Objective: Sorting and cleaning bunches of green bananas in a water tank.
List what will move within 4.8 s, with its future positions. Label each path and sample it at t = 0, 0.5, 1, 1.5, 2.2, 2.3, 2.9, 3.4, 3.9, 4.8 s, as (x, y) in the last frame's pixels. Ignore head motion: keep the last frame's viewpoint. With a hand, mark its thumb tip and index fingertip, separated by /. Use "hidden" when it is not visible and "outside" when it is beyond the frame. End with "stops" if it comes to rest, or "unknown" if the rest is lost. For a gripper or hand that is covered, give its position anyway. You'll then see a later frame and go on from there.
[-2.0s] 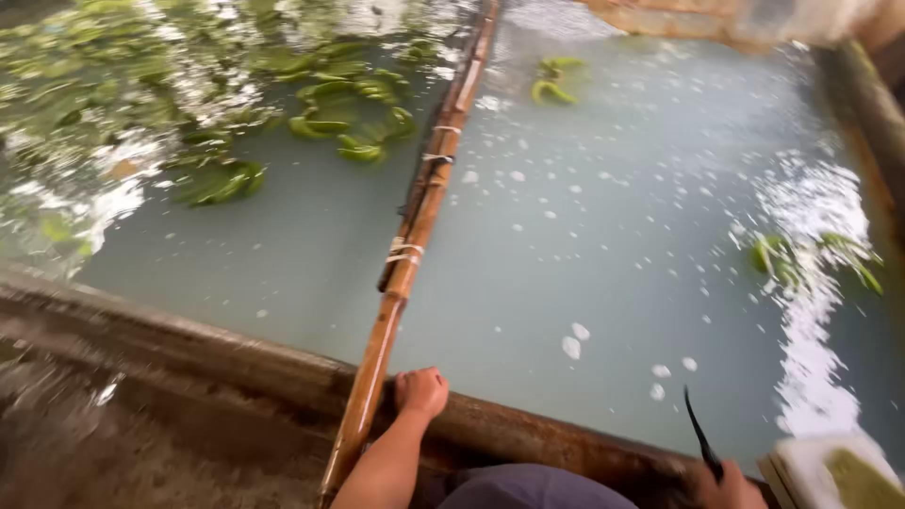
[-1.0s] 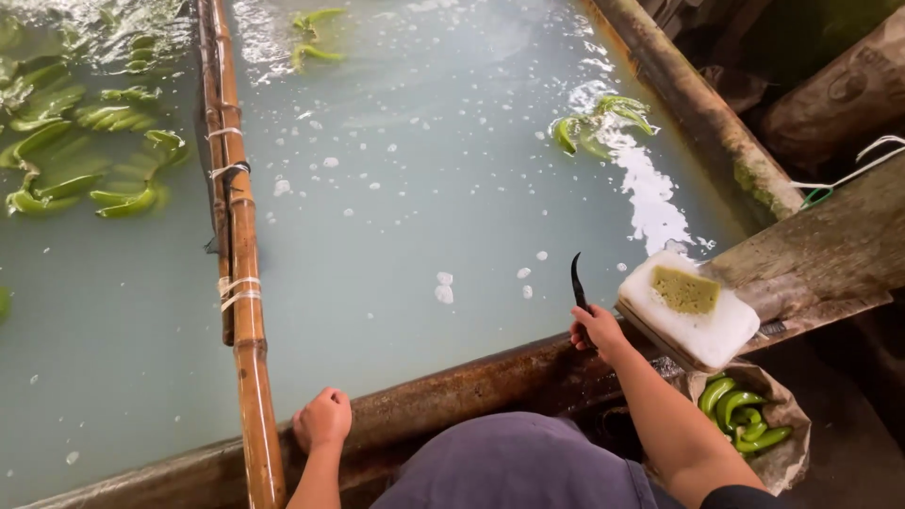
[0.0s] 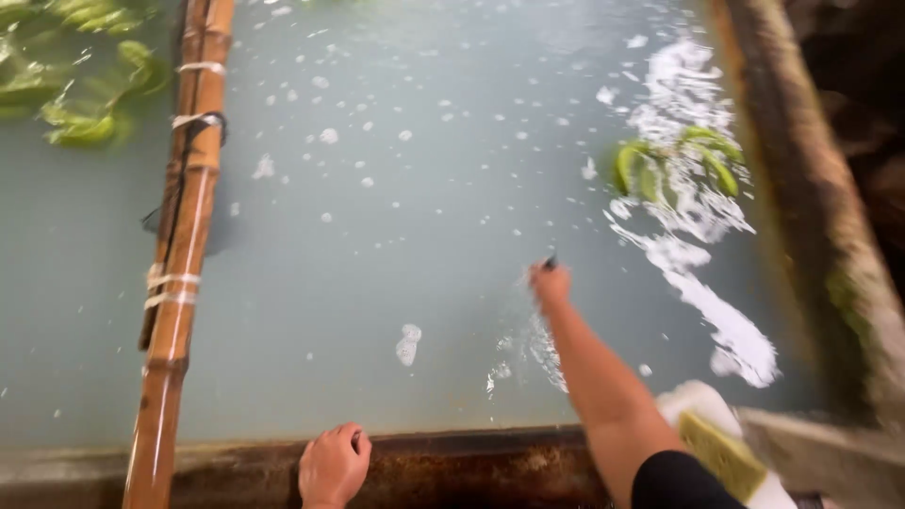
curved knife with black handle: (550, 264) (632, 183) (572, 242) (553, 322) (533, 398) (531, 395) (547, 406) (553, 407) (556, 405) (562, 405)
bunch of green bananas: (676, 164) (635, 174) (613, 189) (514, 259) (445, 280) (442, 276) (430, 305) (419, 308) (413, 279) (397, 291)
left hand: (362, 433)/(358, 435) (369, 427)/(362, 424) (384, 435)/(376, 439) (380, 429)/(377, 429) (466, 303)/(457, 278) (461, 315)/(453, 288) (393, 278)/(405, 295) (370, 293)/(409, 291) (416, 276)/(400, 293) (390, 301)/(386, 304)
right hand: (539, 264)/(535, 273) (611, 188)/(624, 178) (564, 247)/(566, 242) (571, 346)/(565, 328) (556, 416)/(553, 396) (555, 414)/(551, 396) (562, 420)/(559, 405) (569, 422)/(566, 411) (572, 426)/(570, 407) (579, 422)/(576, 408)

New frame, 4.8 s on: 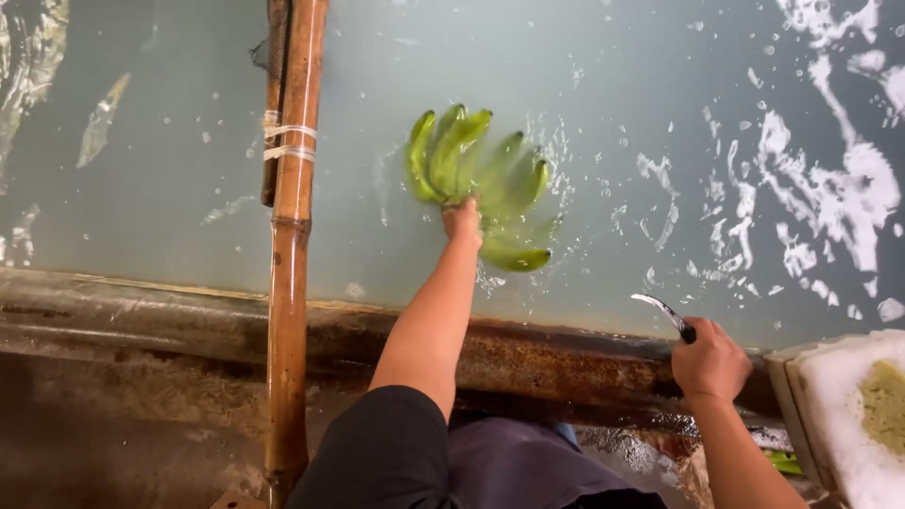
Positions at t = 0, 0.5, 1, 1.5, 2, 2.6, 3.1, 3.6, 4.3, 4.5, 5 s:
curved knife with black handle: (672, 317) (674, 312) (678, 317) (663, 306) (667, 295) (677, 286) (683, 277) (681, 282) (673, 294) stops
bunch of green bananas: (478, 184) (406, 257) (302, 232) hidden hidden hidden hidden hidden hidden hidden hidden
left hand: (474, 195)/(468, 198) (462, 206)/(460, 203) (319, 220)/(329, 213) (405, 309)/(390, 288) (409, 304)/(406, 306) stops
right hand: (691, 336)/(689, 322) (693, 329)/(690, 320) (693, 337)/(693, 327) (677, 324)/(681, 307) (685, 318)/(688, 302) (689, 305)/(694, 293) (702, 295)/(700, 291) (697, 303)/(700, 297) (688, 319)/(697, 305) stops

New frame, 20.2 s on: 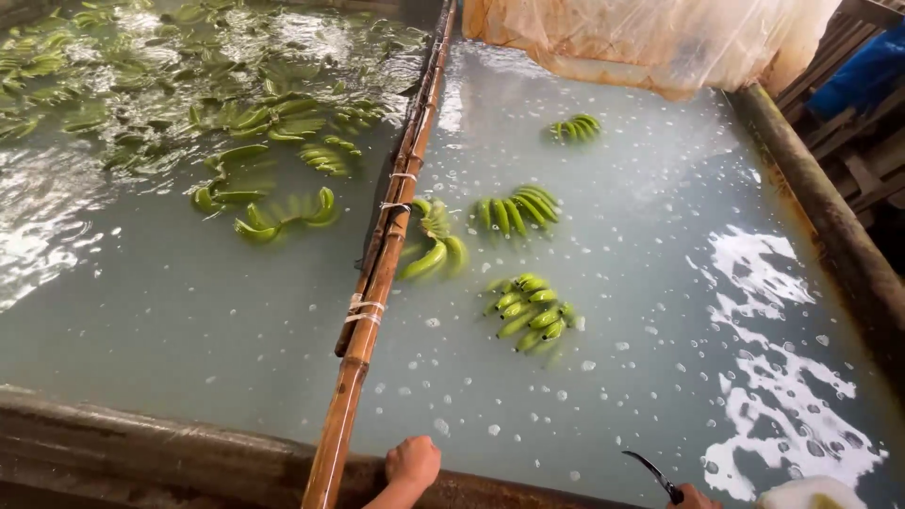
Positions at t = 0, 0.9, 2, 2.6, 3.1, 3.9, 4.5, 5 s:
curved knife with black handle: (660, 478) (659, 477) (663, 492) (669, 492) (671, 505) outside outside (680, 494)
bunch of green bananas with dark tips: (530, 312) (530, 312) (530, 312) (536, 316) (549, 291) stops
large bunch of green bananas: (433, 240) (433, 240) (433, 240) (433, 240) (433, 240) (453, 306) (465, 364) (486, 373)
left hand: (430, 445)/(427, 453) (430, 444)/(428, 452) (441, 436)/(439, 437) (492, 362)/(494, 366) (480, 280)/(474, 269) (457, 332)/(437, 332) (438, 358)/(430, 371) (433, 371)/(436, 384)
right hand: (677, 497)/(676, 488) (676, 498)/(676, 489) outside/(682, 507) outside/(685, 506) outside outside outside (685, 507)/(692, 507)

